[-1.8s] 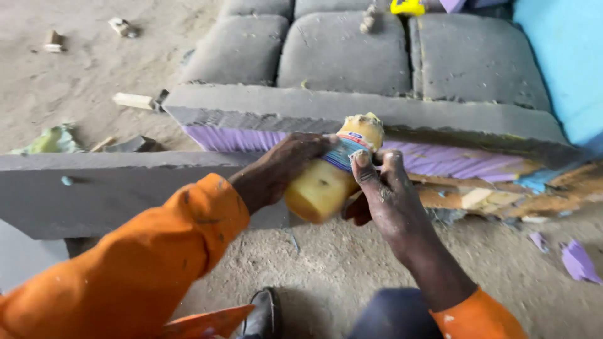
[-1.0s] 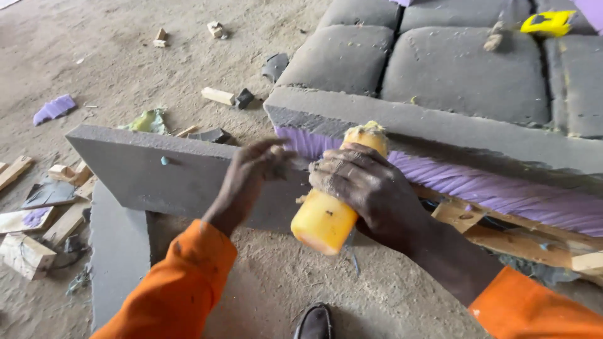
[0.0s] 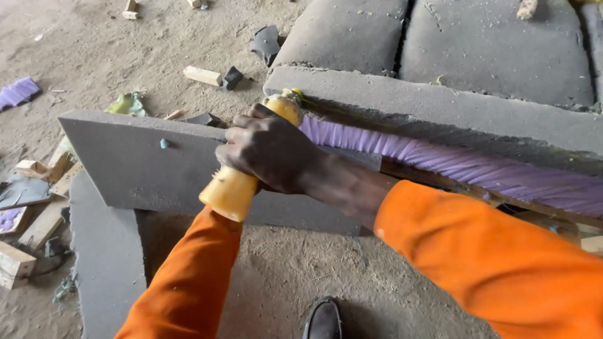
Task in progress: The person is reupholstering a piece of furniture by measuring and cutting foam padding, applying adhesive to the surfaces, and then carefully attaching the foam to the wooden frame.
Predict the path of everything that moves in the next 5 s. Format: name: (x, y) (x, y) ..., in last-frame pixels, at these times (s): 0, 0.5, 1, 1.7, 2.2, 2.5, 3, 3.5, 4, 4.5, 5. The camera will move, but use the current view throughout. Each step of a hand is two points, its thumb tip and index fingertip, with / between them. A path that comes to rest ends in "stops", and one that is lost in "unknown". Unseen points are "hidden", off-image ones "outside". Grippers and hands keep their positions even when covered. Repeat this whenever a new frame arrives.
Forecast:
yellow glue bottle: (253, 155) (268, 171) (408, 206) (423, 206) (544, 234) outside (423, 217) (422, 216) (404, 209) (274, 180) (305, 195)
wide grey foam panel: (193, 171) (201, 172) (215, 174) (371, 200) (371, 200) (371, 200) (371, 200) (252, 184) (237, 198) (161, 216) (162, 218)
left hand: (277, 174)/(263, 137) (275, 172)/(257, 137) (282, 165)/(261, 130) (374, 78)/(396, 48) (428, 111)/(435, 86) (422, 99)/(429, 79) (428, 94)/(436, 82) (248, 129)/(247, 117) (259, 158)/(247, 175) (237, 178)/(227, 190) (232, 171)/(216, 161)
right hand: (251, 164)/(243, 164) (270, 173)/(261, 173) (387, 207)/(383, 209) (416, 215)/(412, 208) (536, 234)/(524, 227) outside/(589, 228) (425, 219)/(417, 213) (411, 220)/(399, 216) (404, 217)/(389, 210) (286, 179)/(273, 181) (309, 196)/(294, 195)

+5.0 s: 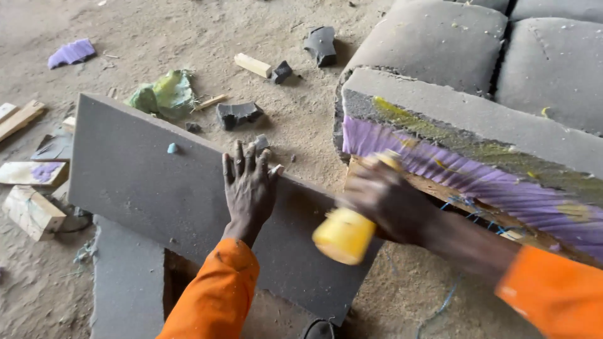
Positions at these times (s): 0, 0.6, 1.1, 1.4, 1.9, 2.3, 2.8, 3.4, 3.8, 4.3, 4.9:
yellow glue bottle: (360, 209) (332, 195) (485, 268) (459, 251) (505, 267) outside outside outside (545, 277) outside (393, 221)
wide grey foam panel: (207, 202) (211, 204) (204, 213) (222, 212) stops
left hand: (284, 169)/(267, 154) (282, 167)/(265, 155) (289, 185)/(279, 150) (377, 233)/(383, 184) (472, 228)/(478, 208) (482, 221)/(507, 197) (472, 211)/(506, 187) (486, 214)/(486, 204) (477, 212)/(485, 202) (492, 256)/(469, 248) (398, 243)/(381, 218)
right hand: (364, 211)/(349, 206) (344, 201)/(328, 193) (471, 267)/(464, 267) (457, 256)/(449, 254) (514, 277)/(503, 267) outside/(585, 308) outside outside (564, 281)/(540, 270) outside/(578, 301) (421, 225)/(427, 194)

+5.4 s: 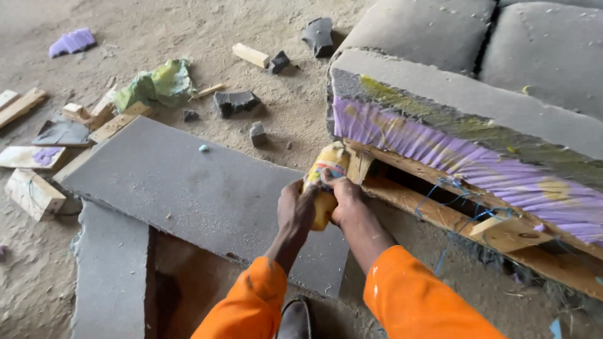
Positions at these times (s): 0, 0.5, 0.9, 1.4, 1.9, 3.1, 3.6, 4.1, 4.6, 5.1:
yellow glue bottle: (326, 181) (357, 193) (401, 208) (414, 220) (481, 270) outside (542, 302) (500, 299) (485, 293) (481, 292)
left hand: (321, 183)/(318, 186) (346, 202)/(343, 199) (384, 215)/(381, 211) (382, 229)/(379, 229) (407, 202)/(402, 186) (391, 262)/(391, 243) (367, 257)/(369, 239) (322, 262)/(323, 243) (320, 271)/(324, 251) (342, 268)/(345, 248)
right hand: (314, 174)/(324, 183) (351, 194)/(363, 198) (398, 212)/(405, 224) (405, 205)/(411, 208) (489, 251)/(490, 261) outside (551, 277)/(544, 294) (509, 278)/(506, 286) (485, 272)/(490, 278) (487, 275)/(484, 279)

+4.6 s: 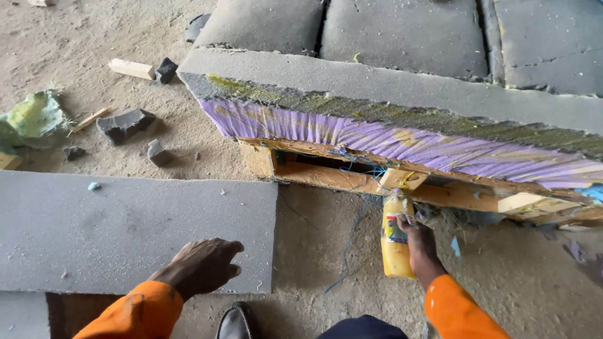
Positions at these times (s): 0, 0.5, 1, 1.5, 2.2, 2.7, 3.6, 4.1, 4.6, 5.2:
yellow glue bottle: (398, 235) (394, 236) (520, 261) (357, 230) (357, 233) (286, 214) (267, 199) (274, 201) (240, 172) (229, 166)
left hand: (237, 271)/(239, 250) (257, 261)/(260, 240) (241, 263)/(244, 243) (245, 272)/(248, 251) (233, 305)/(238, 245) (205, 302)/(229, 261) (188, 302)/(200, 273) (201, 305)/(201, 276) (214, 307)/(207, 276) (220, 308)/(207, 274)
right hand: (393, 218)/(399, 221) (394, 220)/(394, 224) (515, 237)/(519, 250) (353, 215)/(360, 226) (352, 210)/(354, 218) (275, 199)/(279, 205) (258, 182)/(260, 188) (265, 184)/(266, 189) (228, 152)/(232, 163) (221, 146)/(227, 154)

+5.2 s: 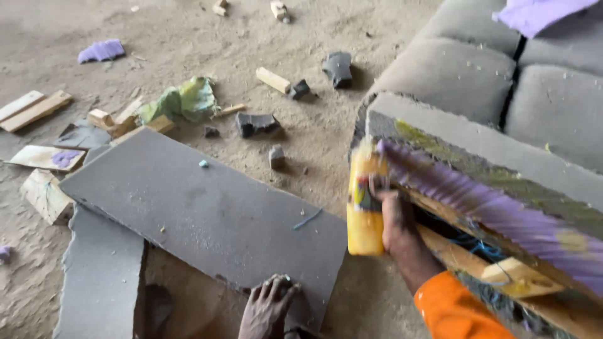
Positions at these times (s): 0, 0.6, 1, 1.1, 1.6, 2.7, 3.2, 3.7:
yellow glue bottle: (367, 198) (378, 229) (385, 226) (388, 244) (416, 238) (485, 277) outside (265, 206)
left hand: (296, 324)/(298, 285) (278, 328)/(292, 291) (275, 329)/(294, 291) (277, 327)/(294, 291) (297, 332)/(294, 291) unknown
right hand: (367, 178)/(367, 186) (379, 215)/(382, 214) (384, 209)/(388, 212) (385, 222)/(388, 233) (416, 224)/(418, 227) (491, 254)/(482, 252) (592, 324)/(588, 320) (277, 235)/(275, 168)

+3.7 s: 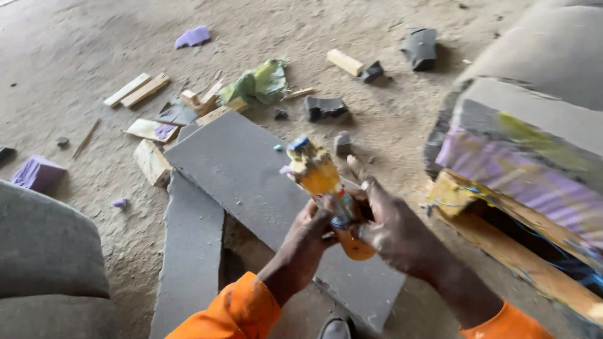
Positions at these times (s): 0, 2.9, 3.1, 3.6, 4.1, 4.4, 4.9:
yellow glue bottle: (332, 196) outside outside outside outside stops
wide grey foam panel: (264, 193) outside outside outside outside outside outside

